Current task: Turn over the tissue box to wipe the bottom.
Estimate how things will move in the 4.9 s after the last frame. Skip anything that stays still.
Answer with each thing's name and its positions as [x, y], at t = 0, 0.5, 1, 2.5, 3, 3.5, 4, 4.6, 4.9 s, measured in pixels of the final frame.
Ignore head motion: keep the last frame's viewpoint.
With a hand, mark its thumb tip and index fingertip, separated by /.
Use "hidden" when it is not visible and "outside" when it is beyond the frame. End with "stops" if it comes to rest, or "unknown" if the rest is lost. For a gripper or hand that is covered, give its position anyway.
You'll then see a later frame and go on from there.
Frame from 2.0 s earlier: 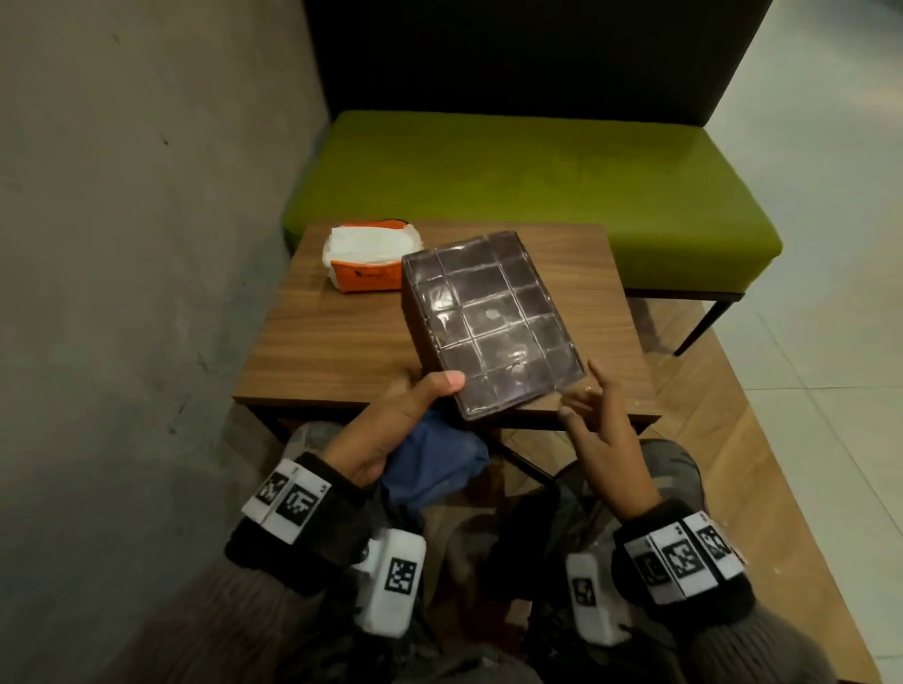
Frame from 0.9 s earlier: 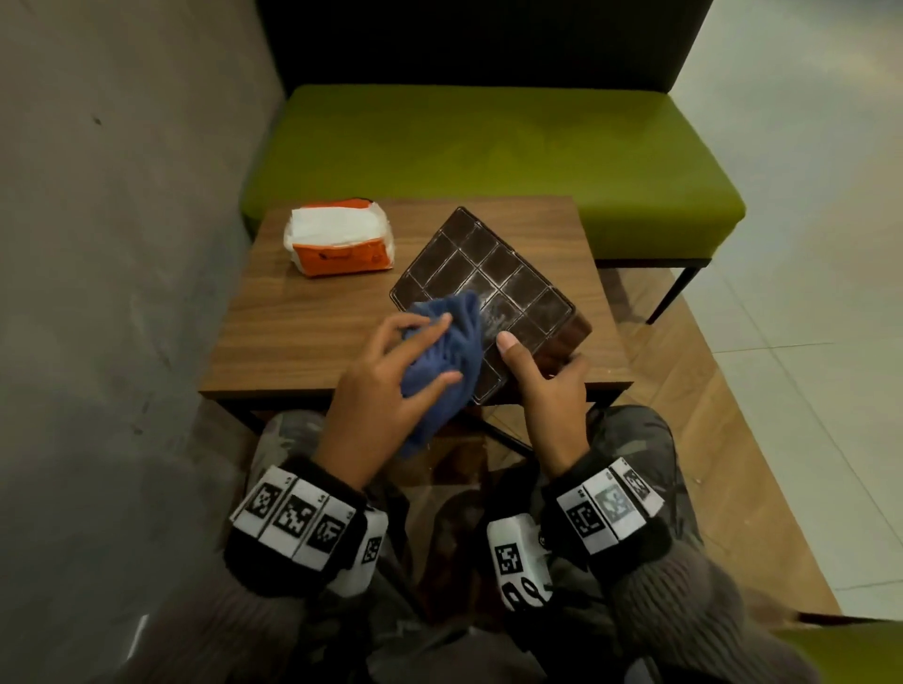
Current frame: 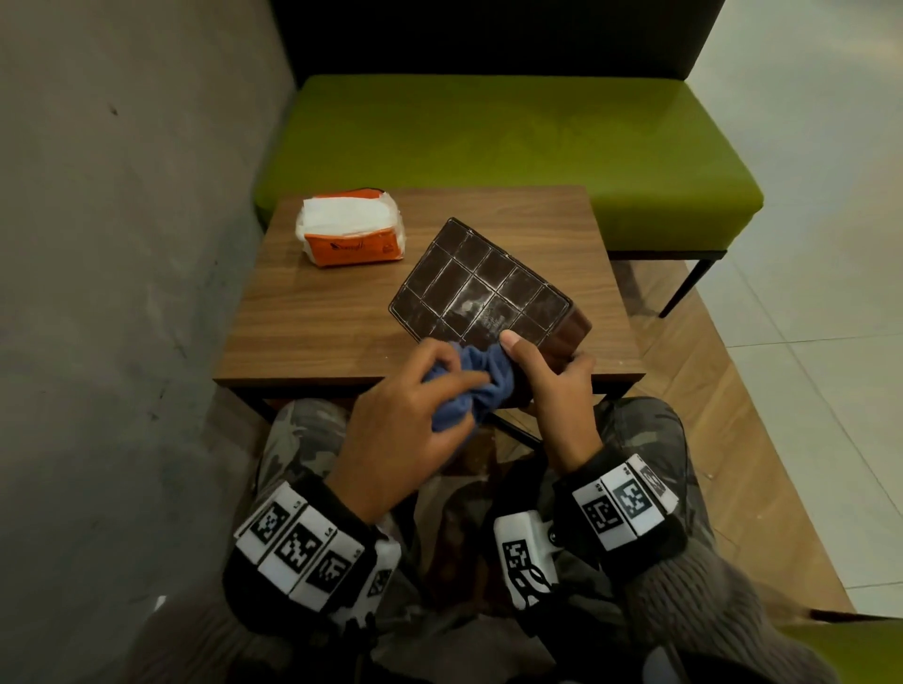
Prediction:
dark brown tissue box: [490, 306] [491, 309] [504, 304] [504, 324] [510, 326] [495, 349] [496, 345] [506, 346] [496, 287]
blue cleaning cloth: [471, 384] [427, 341] [479, 363] [427, 333] [427, 346] [419, 346] [419, 336] [379, 434] [413, 414]
left hand: [474, 407]/[488, 373] [437, 366]/[444, 327] [478, 393]/[492, 356] [436, 360]/[440, 324] [433, 361]/[441, 322] [425, 351]/[435, 316] [423, 339]/[432, 300] [424, 364]/[442, 353] [418, 345]/[437, 334]
right hand: [499, 334]/[539, 335] [516, 335]/[548, 326] [544, 334]/[560, 320] [551, 359]/[557, 338] [557, 359]/[560, 333] [542, 375]/[553, 334] [547, 366]/[558, 319] [567, 345]/[543, 331] [613, 300]/[561, 282]

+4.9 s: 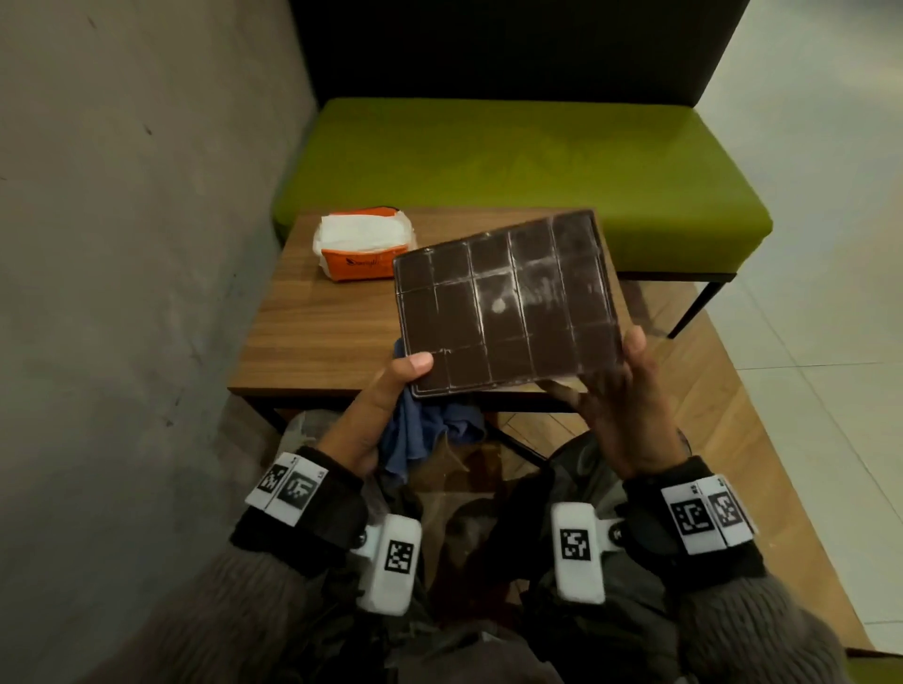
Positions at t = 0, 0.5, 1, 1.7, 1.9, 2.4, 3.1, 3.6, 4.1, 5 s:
dark brown tissue box: [508, 306] [558, 305] [537, 333] [521, 339] [521, 345] [524, 341] [532, 330] [526, 331] [518, 338] [520, 343]
blue cleaning cloth: [423, 427] [421, 383] [453, 347] [446, 358] [440, 384] [420, 363] [438, 386] [460, 402] [466, 378] [456, 372]
left hand: [431, 360]/[449, 350] [438, 334]/[393, 313] [457, 373]/[475, 337] [451, 376]/[465, 345] [448, 398]/[460, 369] [430, 367]/[440, 347] [451, 386]/[456, 375] [476, 410]/[479, 402] [484, 382]/[486, 365] [471, 368]/[469, 360]
right hand: [622, 321]/[571, 302] [567, 342]/[579, 332] [558, 348]/[579, 332] [532, 356]/[570, 326] [536, 355]/[572, 327] [550, 357]/[567, 331] [546, 351]/[584, 328] [538, 352]/[581, 330] [524, 357]/[567, 338] [522, 362]/[571, 343]

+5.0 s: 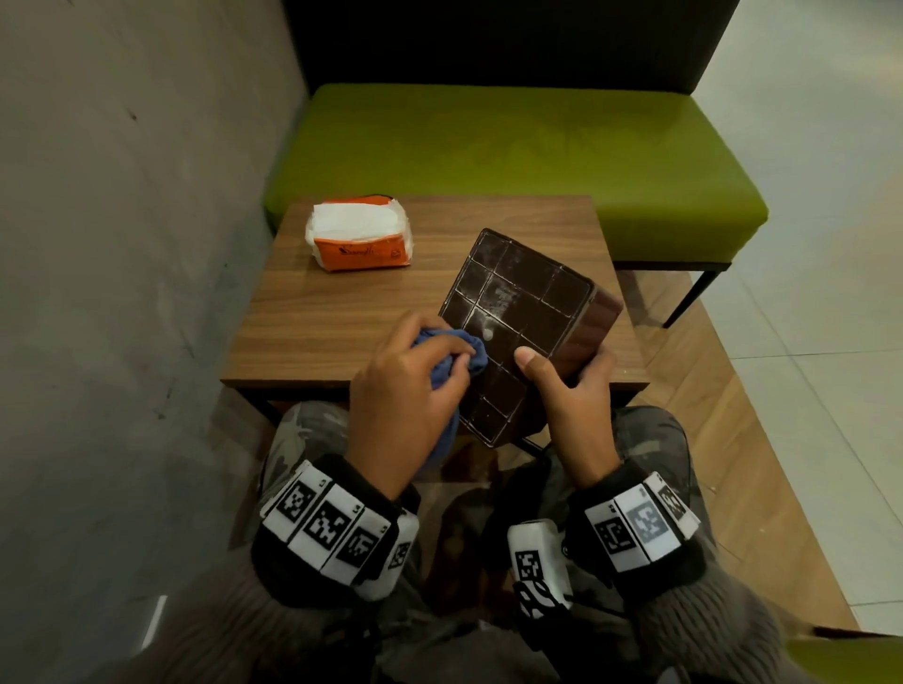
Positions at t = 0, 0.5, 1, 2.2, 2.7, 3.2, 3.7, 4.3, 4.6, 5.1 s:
dark brown tissue box: [516, 331] [514, 332] [503, 346] [508, 347] [505, 345] [499, 352] [510, 347] [513, 337] [514, 340] [519, 324]
blue cleaning cloth: [451, 361] [477, 370] [438, 342] [431, 346] [433, 354] [422, 324] [423, 350] [436, 356] [448, 349] [480, 365]
left hand: [467, 356]/[465, 349] [492, 379]/[492, 366] [457, 338]/[457, 326] [450, 332]/[450, 320] [449, 351]/[454, 340] [440, 314]/[441, 307] [443, 349]/[441, 338] [456, 352]/[455, 339] [460, 359]/[461, 352] [496, 373]/[496, 365]
right hand: [518, 350]/[568, 331] [515, 351]/[563, 331] [514, 362]/[546, 329] [523, 366]/[551, 326] [529, 355]/[551, 317] [510, 365]/[543, 328] [526, 362]/[550, 331] [521, 358]/[558, 328] [527, 356]/[561, 329] [534, 341]/[560, 317]

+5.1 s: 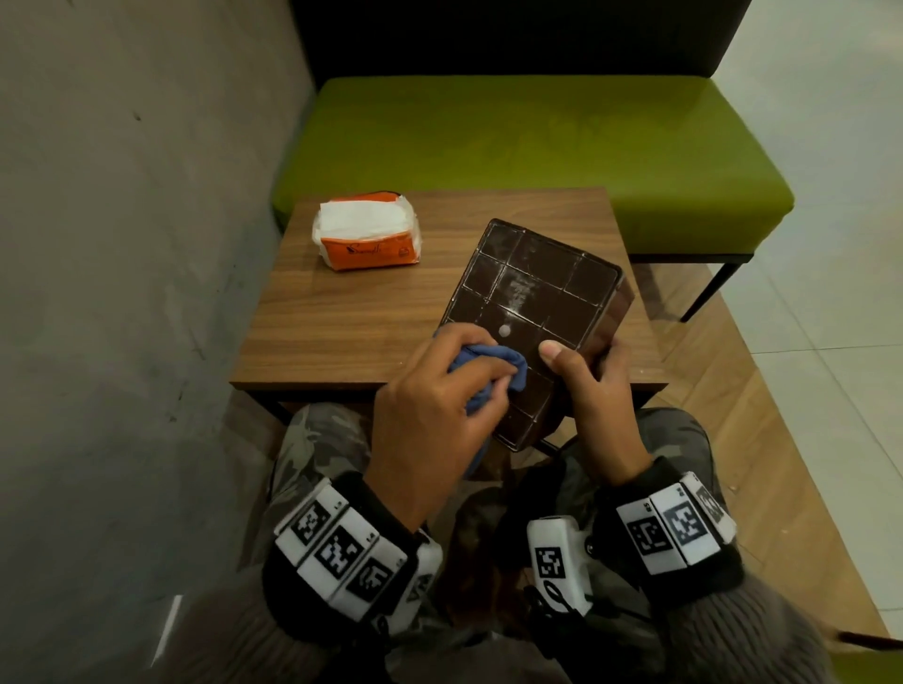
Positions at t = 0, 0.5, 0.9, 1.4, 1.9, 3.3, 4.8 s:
dark brown tissue box: [531, 327] [524, 338] [522, 347] [493, 368] [500, 304] [506, 351] [518, 351]
blue cleaning cloth: [490, 372] [449, 348] [478, 381] [368, 447] [449, 438] [456, 347] [463, 354]
left hand: [506, 381]/[506, 372] [470, 350]/[466, 338] [499, 379]/[499, 373] [436, 359]/[436, 354] [474, 356]/[482, 339] [467, 366]/[455, 291] [464, 370]/[473, 324]
right hand: [546, 347]/[574, 318] [535, 354]/[572, 329] [528, 358]/[569, 339] [528, 364]/[515, 335] [521, 367]/[523, 334] [532, 367]/[554, 350] [545, 375]/[581, 332]

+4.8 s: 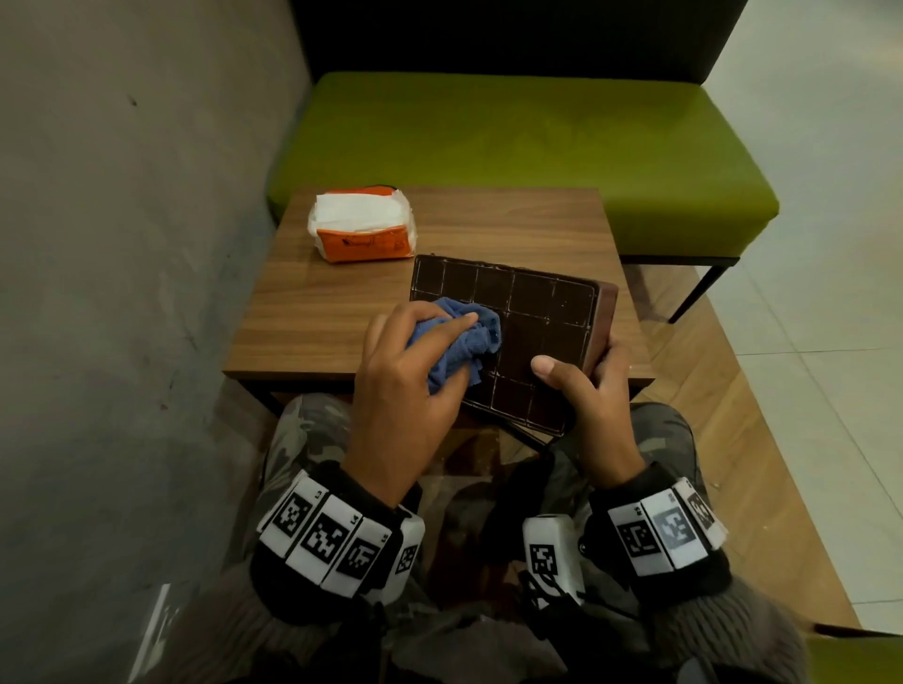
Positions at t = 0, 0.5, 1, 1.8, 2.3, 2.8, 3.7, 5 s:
dark brown tissue box: [511, 340] [529, 327] [521, 327] [513, 345] [513, 338] [515, 340] [515, 338] [517, 310]
blue cleaning cloth: [457, 341] [455, 383] [480, 371] [478, 391] [480, 394] [430, 354] [504, 401] [443, 446]
left hand: [458, 357]/[468, 312] [459, 403]/[471, 362] [481, 387]/[492, 350] [480, 413]/[485, 377] [481, 415]/[487, 375] [436, 364]/[439, 341] [505, 424]/[516, 382] [470, 375]/[470, 352]
right hand: [536, 363]/[572, 323] [569, 346]/[591, 321] [553, 356]/[593, 321] [543, 366]/[579, 333] [550, 363]/[577, 336] [549, 368]/[581, 332] [553, 366]/[577, 344] [575, 325]/[615, 302]

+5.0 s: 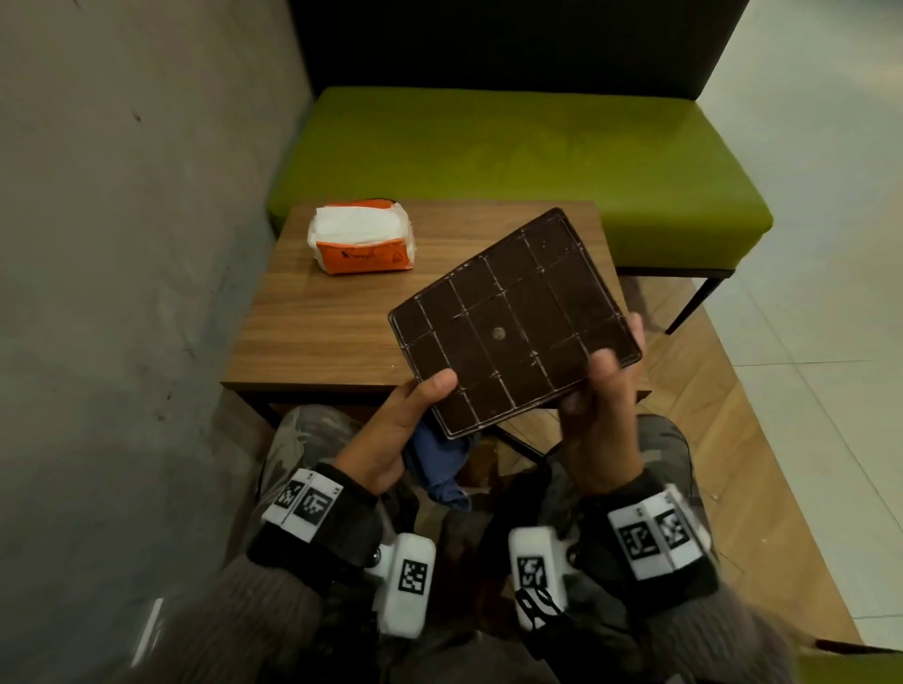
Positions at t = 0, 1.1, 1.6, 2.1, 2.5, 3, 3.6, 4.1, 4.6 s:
dark brown tissue box: [514, 324] [521, 332] [512, 340] [504, 352] [505, 365] [502, 367] [502, 348] [501, 326] [455, 378]
blue cleaning cloth: [440, 460] [494, 378] [477, 306] [514, 304] [508, 322] [449, 358] [430, 356] [439, 427] [378, 329]
left hand: [466, 389]/[467, 366] [502, 411]/[504, 360] [492, 327]/[480, 282] [486, 333]/[496, 271] [478, 348]/[497, 292] [447, 374]/[440, 330] [432, 333]/[421, 319] [447, 347]/[457, 356] [420, 376]/[418, 304]
right hand: [570, 340]/[610, 316] [522, 342]/[544, 366] [499, 364]/[549, 344] [491, 372]/[541, 324] [479, 399]/[521, 356] [511, 395]/[541, 351] [493, 391]/[546, 337] [498, 367]/[551, 329] [524, 394]/[527, 323]

